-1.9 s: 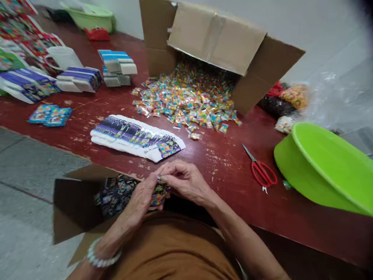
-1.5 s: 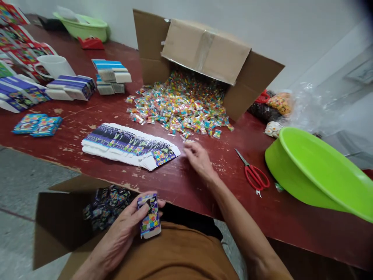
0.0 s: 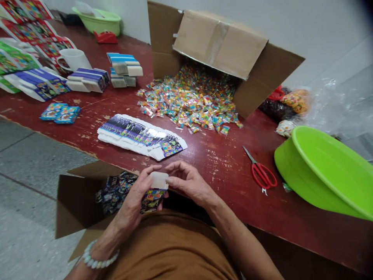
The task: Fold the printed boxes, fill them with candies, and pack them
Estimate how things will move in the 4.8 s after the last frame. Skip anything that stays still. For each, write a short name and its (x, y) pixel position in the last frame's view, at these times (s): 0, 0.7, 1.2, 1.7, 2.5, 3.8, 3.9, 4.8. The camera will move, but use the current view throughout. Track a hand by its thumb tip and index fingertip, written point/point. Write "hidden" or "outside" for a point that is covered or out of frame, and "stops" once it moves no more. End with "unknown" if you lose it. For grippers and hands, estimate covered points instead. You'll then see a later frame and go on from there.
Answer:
purple printed candy box: (153, 197) (155, 194) (137, 191) hidden hidden hidden hidden hidden
purple printed candy box: (170, 145) (170, 145) (170, 145) (169, 148) (170, 194) (165, 189) (163, 189) (167, 186)
left hand: (156, 175)/(161, 167) (148, 167)/(169, 166) (137, 171)/(143, 161) (127, 167)/(116, 153) (175, 197)/(187, 199) (170, 173)/(167, 171) (168, 174)/(163, 165) (165, 167)/(173, 168)
right hand: (167, 180)/(164, 173) (158, 178)/(162, 182) (160, 173)/(159, 165) (181, 144)/(185, 144) (182, 171)/(183, 172) (171, 172)/(173, 163) (170, 173)/(172, 172) (170, 169)/(171, 170)

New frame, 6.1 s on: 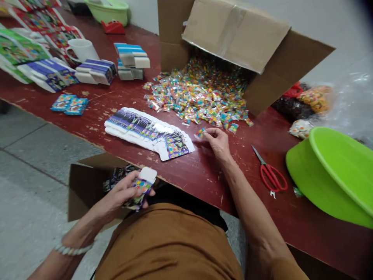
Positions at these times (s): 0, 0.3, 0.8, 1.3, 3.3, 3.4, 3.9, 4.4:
purple printed candy box: (140, 191) (162, 192) (165, 192) (160, 191) hidden hidden hidden hidden
purple printed candy box: (177, 145) (177, 145) (177, 145) (177, 145) (174, 147) (175, 149) (174, 196) (172, 173)
multicolored candy packet: (200, 134) (172, 168) (176, 174) hidden hidden hidden hidden hidden
left hand: (147, 192)/(148, 184) (167, 189)/(169, 180) (171, 192)/(173, 179) (163, 168)/(168, 175) unknown
right hand: (201, 133)/(202, 133) (179, 168)/(180, 167) (184, 172)/(180, 174) (173, 175)/(173, 168) (189, 146)/(192, 148) (191, 147)/(192, 151) (181, 166)/(178, 164) (176, 168)/(179, 170)

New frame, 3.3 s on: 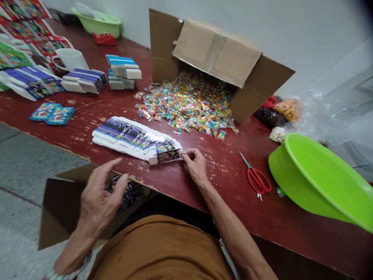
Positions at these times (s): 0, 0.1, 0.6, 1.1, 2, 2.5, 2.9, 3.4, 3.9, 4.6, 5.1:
purple printed candy box: (167, 155) (168, 157) (169, 204) (166, 181) (170, 191) (164, 195) (163, 194) (161, 196) (156, 200) (149, 205) (151, 202)
red and green candy packet: hidden hidden hidden hidden hidden hidden hidden hidden hidden (184, 146) (168, 183)
green candy packet: hidden hidden hidden hidden hidden hidden hidden hidden (197, 143) (201, 150) (205, 158)
right hand: (182, 153)/(185, 155) (184, 155)/(185, 158) (175, 174)/(171, 172) (170, 176)/(172, 177) (172, 174)/(174, 168) (168, 179)/(169, 180) (166, 176)/(171, 178) (186, 155)/(184, 149) (200, 146)/(197, 140) (183, 146)/(184, 145) (174, 174)/(169, 176)

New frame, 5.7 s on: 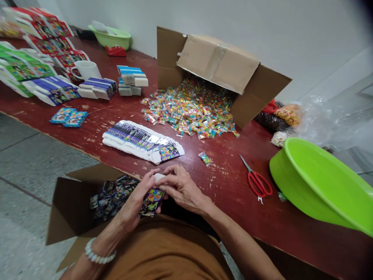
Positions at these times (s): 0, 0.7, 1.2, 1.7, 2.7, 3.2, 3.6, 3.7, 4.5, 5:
purple printed candy box: (168, 151) (168, 151) (168, 151) (168, 150) (170, 152) (170, 184) (163, 185) (161, 183) (167, 192) (161, 196)
left hand: (158, 176)/(161, 169) (150, 173)/(165, 170) (157, 177)/(164, 170) (88, 174)/(88, 165) (153, 154)/(153, 155) (172, 181)/(184, 184) (178, 188)/(176, 190) (178, 184)/(175, 184) (169, 178)/(168, 178) (166, 172)/(173, 183)
right hand: (160, 186)/(158, 182) (157, 185)/(154, 186) (148, 203)/(153, 188) (173, 152)/(181, 145) (189, 146)/(189, 149) (181, 158)/(181, 159) (174, 169)/(173, 160) (171, 176)/(170, 172) (174, 174)/(176, 175) (171, 177)/(170, 181)

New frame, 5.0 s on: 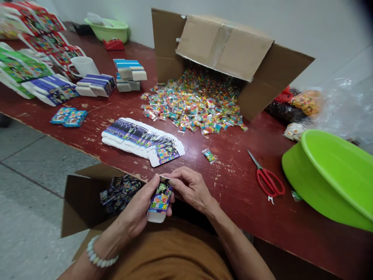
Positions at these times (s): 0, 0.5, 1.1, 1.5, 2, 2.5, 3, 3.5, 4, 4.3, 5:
purple printed candy box: (160, 199) (163, 194) (159, 213) (127, 232) (148, 203) (156, 211) (150, 215) (148, 214) (72, 193) hidden hidden
purple printed candy box: (167, 151) (167, 151) (167, 151) (167, 151) (167, 151) (167, 151) (167, 151) (167, 151) (167, 151) (164, 154) (161, 196)
green candy packet: (209, 156) (209, 156) (209, 156) (199, 161) hidden hidden hidden hidden hidden hidden hidden
left hand: (165, 174)/(174, 184) (162, 173)/(176, 188) (166, 195)/(169, 189) (131, 230)/(138, 223) (156, 214)/(160, 197) (164, 194)/(171, 198) (154, 181)/(168, 194) (154, 180)/(169, 184) (53, 178)/(45, 173) (145, 171)/(143, 156) (167, 210)/(175, 202)
right hand: (170, 179)/(169, 183) (167, 176)/(168, 178) (192, 164)/(191, 161) (197, 162)/(200, 163) (156, 194)/(155, 188) (164, 200)/(171, 186) (163, 200)/(161, 202) (156, 203)/(155, 202) (174, 156)/(180, 145) (163, 162)/(169, 146) (173, 174)/(174, 170)

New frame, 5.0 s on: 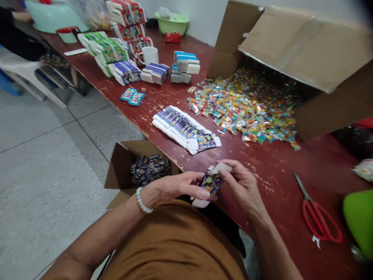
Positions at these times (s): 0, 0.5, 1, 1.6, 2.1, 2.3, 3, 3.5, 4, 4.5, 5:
purple printed candy box: (210, 184) (203, 180) (211, 177) (213, 203) (201, 191) (203, 189) (194, 195) (175, 196) (203, 184) (201, 184) (198, 186)
yellow candy packet: hidden hidden hidden hidden hidden hidden hidden (233, 142) (216, 173) hidden hidden
left hand: (214, 199)/(217, 195) (218, 188)/(215, 183) (211, 180)/(201, 157) (218, 185)/(212, 176) (201, 166)/(213, 176) (204, 168)/(212, 173) (199, 181)/(198, 178) (180, 196)/(178, 194) (215, 193)/(212, 180) (208, 167)/(208, 169) (196, 158)/(209, 164)
right hand: (220, 168)/(217, 165) (213, 178)/(211, 160) (217, 169)/(221, 163) (224, 188)/(223, 185) (209, 179)/(207, 178) (211, 174)/(209, 178) (242, 136)/(250, 128) (236, 143)/(233, 140) (218, 160)/(219, 161) (215, 171)/(210, 159) (207, 175)/(204, 177)

